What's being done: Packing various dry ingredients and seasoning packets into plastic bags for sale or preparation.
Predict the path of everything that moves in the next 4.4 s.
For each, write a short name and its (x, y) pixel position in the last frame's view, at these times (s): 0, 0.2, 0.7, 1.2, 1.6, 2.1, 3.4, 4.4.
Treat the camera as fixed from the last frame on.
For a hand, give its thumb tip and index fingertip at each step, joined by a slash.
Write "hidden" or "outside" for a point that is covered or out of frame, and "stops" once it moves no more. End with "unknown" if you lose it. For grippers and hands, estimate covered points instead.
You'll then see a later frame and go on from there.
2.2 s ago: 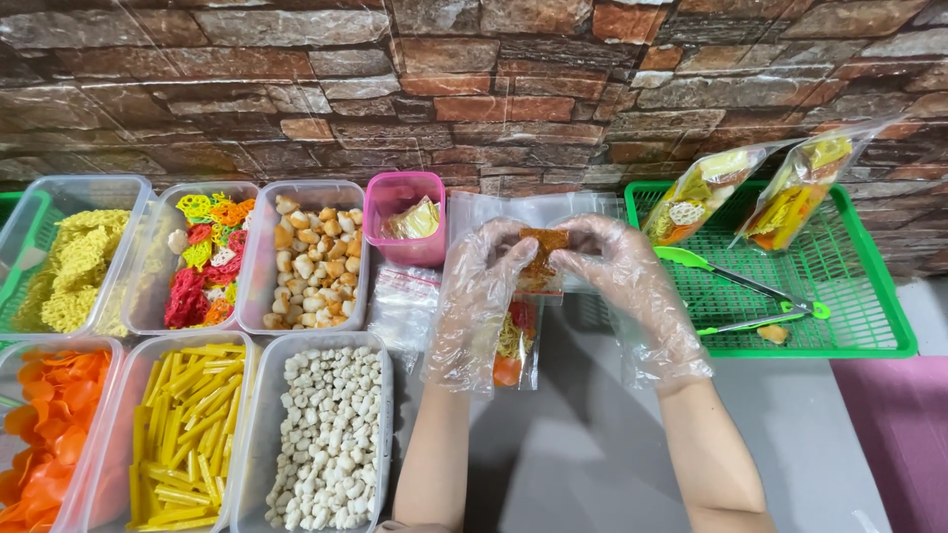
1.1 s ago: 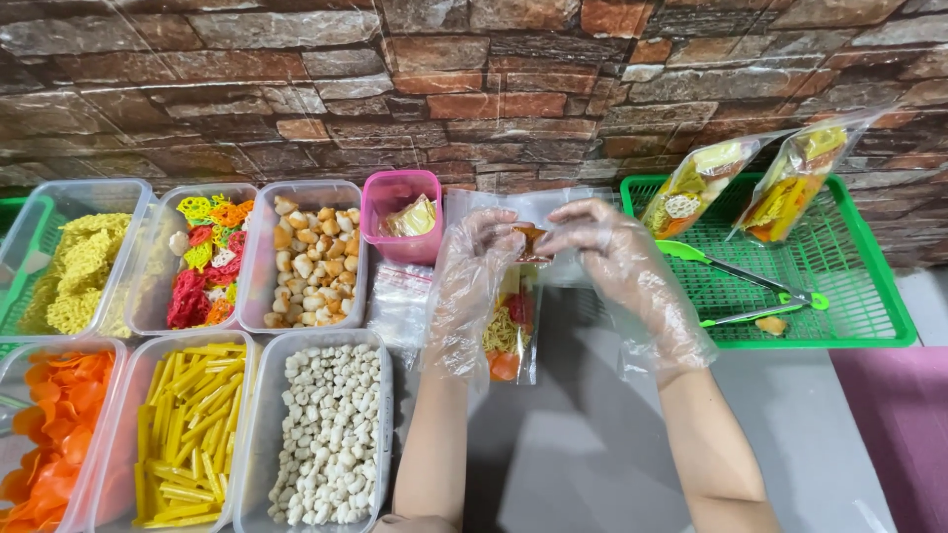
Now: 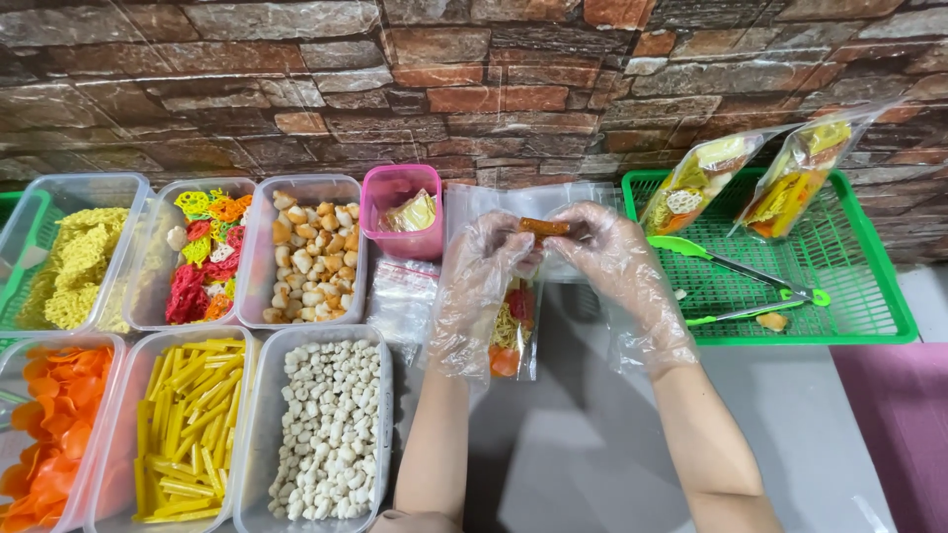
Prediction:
small reddish-brown seasoning packet: (547, 228) (545, 237) (535, 237) (550, 232) (562, 232) (601, 214) (568, 250) (561, 253)
clear zip bag of mixed dry ingredients: (511, 308) (511, 308) (511, 308) (511, 308) (506, 302) (538, 299) stops
left hand: (536, 233)/(531, 228) (526, 239)/(526, 222) (523, 235)/(514, 209) (483, 230)/(476, 225) (474, 250)/(460, 262) (516, 253)/(506, 269) (534, 245)/(532, 255) (531, 247)/(528, 259)
right hand: (548, 245)/(551, 213) (552, 247)/(547, 231) (576, 239)/(544, 233) (558, 234)/(559, 220) (575, 230)/(567, 222) (618, 203)/(621, 182) (574, 246)/(587, 227) (583, 258)/(581, 242)

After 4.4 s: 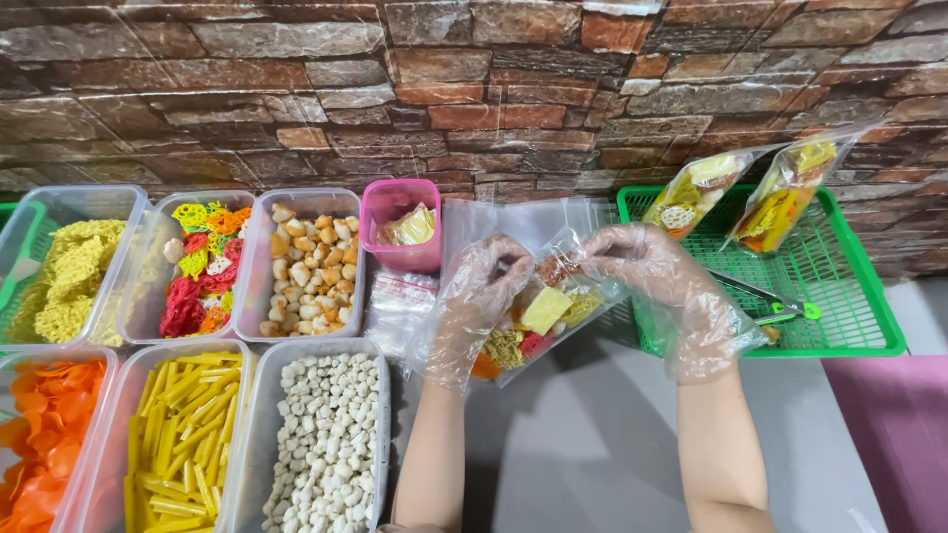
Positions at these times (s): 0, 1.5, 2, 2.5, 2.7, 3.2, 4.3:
small reddish-brown seasoning packet: (560, 266) (559, 285) (552, 292) (553, 289) (553, 291) (558, 306) (542, 293)
clear zip bag of mixed dry ingredients: (545, 306) (539, 312) (546, 317) (549, 315) (551, 317) (559, 325) (541, 321)
left hand: (532, 261)/(529, 272) (529, 264)/(527, 275) (539, 257)/(539, 274) (544, 257)/(544, 272) (546, 257)/(545, 273) (558, 263)/(556, 278) (534, 261)/(533, 272)
right hand: (582, 272)/(580, 256) (576, 287)/(582, 273) (568, 291)/(550, 283) (567, 293)/(548, 283) (563, 309)/(545, 290) (593, 311)/(562, 310) (568, 311)/(562, 288)

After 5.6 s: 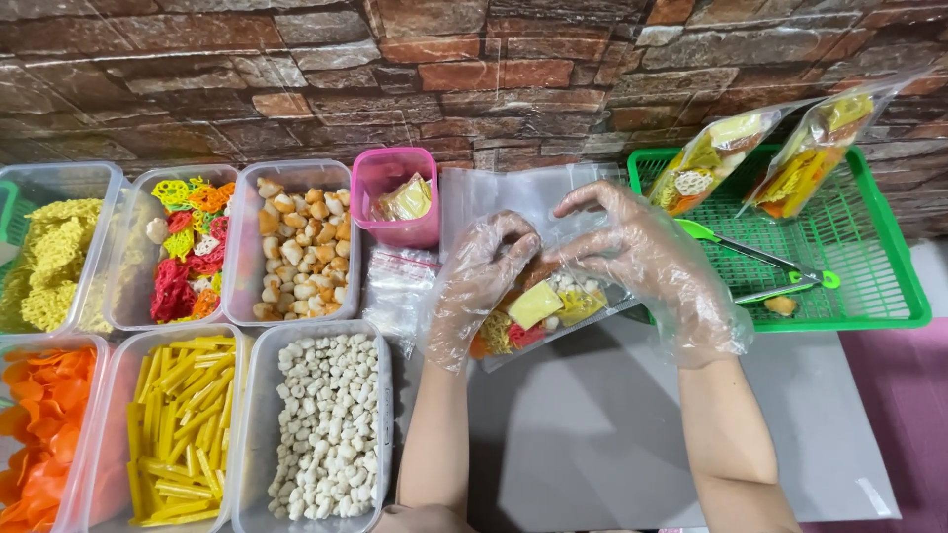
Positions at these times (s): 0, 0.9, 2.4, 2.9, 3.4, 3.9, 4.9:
small reddish-brown seasoning packet: (539, 274) (533, 266) (518, 256) (527, 254) hidden hidden hidden
clear zip bag of mixed dry ingredients: (545, 301) (542, 293) (536, 278) (545, 276) (547, 299) (563, 300) (553, 308)
left hand: (534, 234)/(535, 247) (528, 232)/(527, 243) (507, 220)/(511, 231) (512, 213)/(515, 224) (547, 218)/(564, 218) (565, 218)/(574, 226) (549, 222)/(583, 204)
right hand: (568, 271)/(550, 267) (566, 260)/(558, 242) (595, 231)/(585, 202) (579, 251)/(573, 230) (574, 242)/(575, 252) (598, 256)/(597, 246) (579, 297)/(560, 259)

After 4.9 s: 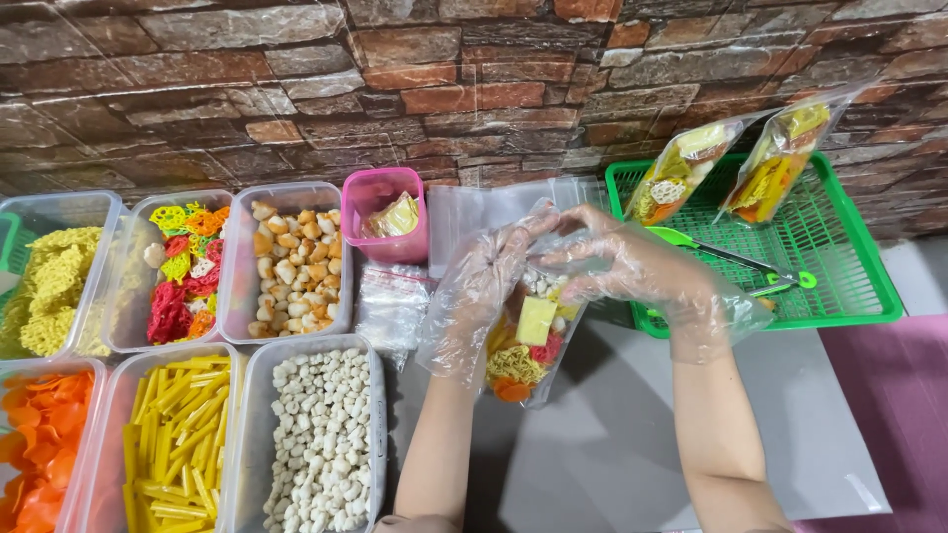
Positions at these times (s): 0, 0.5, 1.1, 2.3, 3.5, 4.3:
left hand: (525, 231)/(557, 214) (525, 226)/(554, 213) (543, 247)/(544, 233) (528, 223)/(528, 230) (515, 221)/(542, 217) (493, 223)/(526, 211)
right hand: (561, 303)/(542, 268) (557, 285)/(550, 281) (554, 262)/(562, 254) (575, 249)/(565, 214) (572, 332)/(566, 307) (558, 306)/(556, 289)

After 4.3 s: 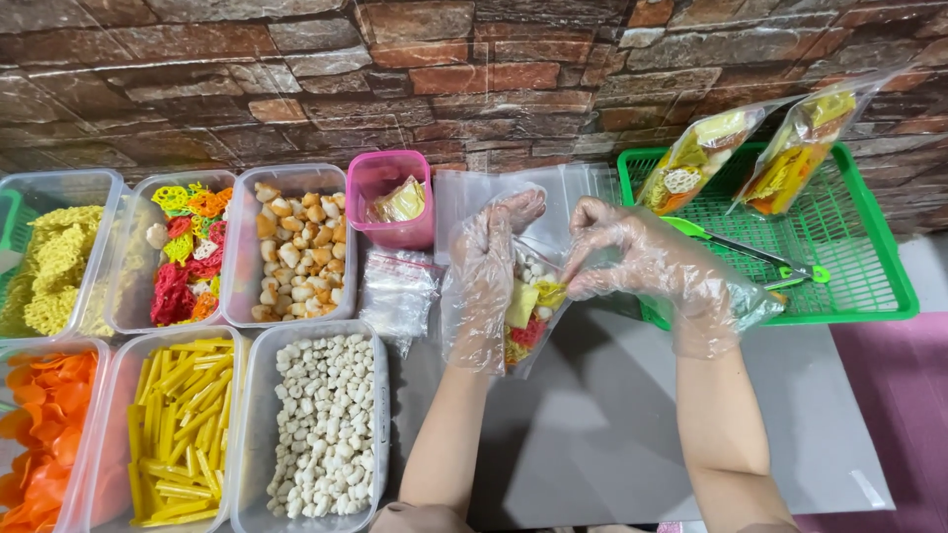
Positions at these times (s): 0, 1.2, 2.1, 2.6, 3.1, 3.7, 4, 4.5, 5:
clear zip bag of mixed dry ingredients: (532, 299) (533, 298) (540, 289) (538, 283) (540, 288) (546, 293) (539, 286) (542, 284) (549, 288)
left hand: (502, 206)/(536, 195) (554, 240)/(544, 203) (548, 218)/(544, 228) (539, 213)/(539, 223) (542, 209)/(549, 226) (529, 210)/(541, 229) (521, 206)/(532, 220) (528, 211)/(538, 228) (536, 208)/(543, 229)
right hand: (566, 293)/(564, 276) (558, 258)/(555, 249) (586, 242)/(579, 207) (580, 233)/(574, 196) (576, 258)/(577, 223) (576, 257)/(574, 258) (570, 237)/(560, 199) (575, 235)/(576, 204) (574, 234)/(570, 216)

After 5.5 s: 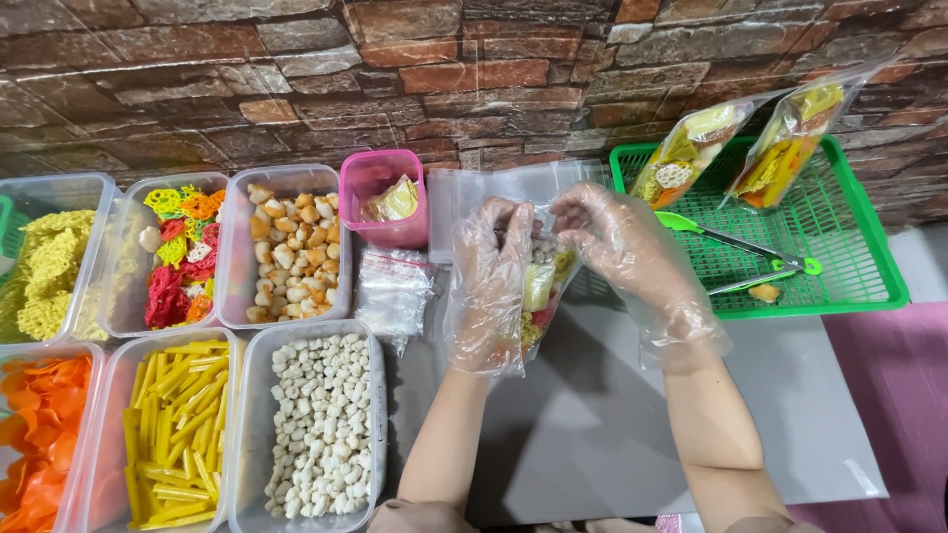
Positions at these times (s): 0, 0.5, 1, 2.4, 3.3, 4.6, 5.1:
left hand: (526, 205)/(532, 223) (547, 208)/(552, 228) (535, 225)/(527, 226) (531, 224)/(529, 231) (529, 224)/(525, 231) (533, 221)/(526, 221) (535, 216)/(537, 229)
right hand: (563, 237)/(558, 213) (577, 239)/(568, 220) (569, 236)/(565, 215) (556, 223)/(549, 213) (536, 221)/(530, 215) (549, 225)/(544, 218) (555, 235)/(548, 220)

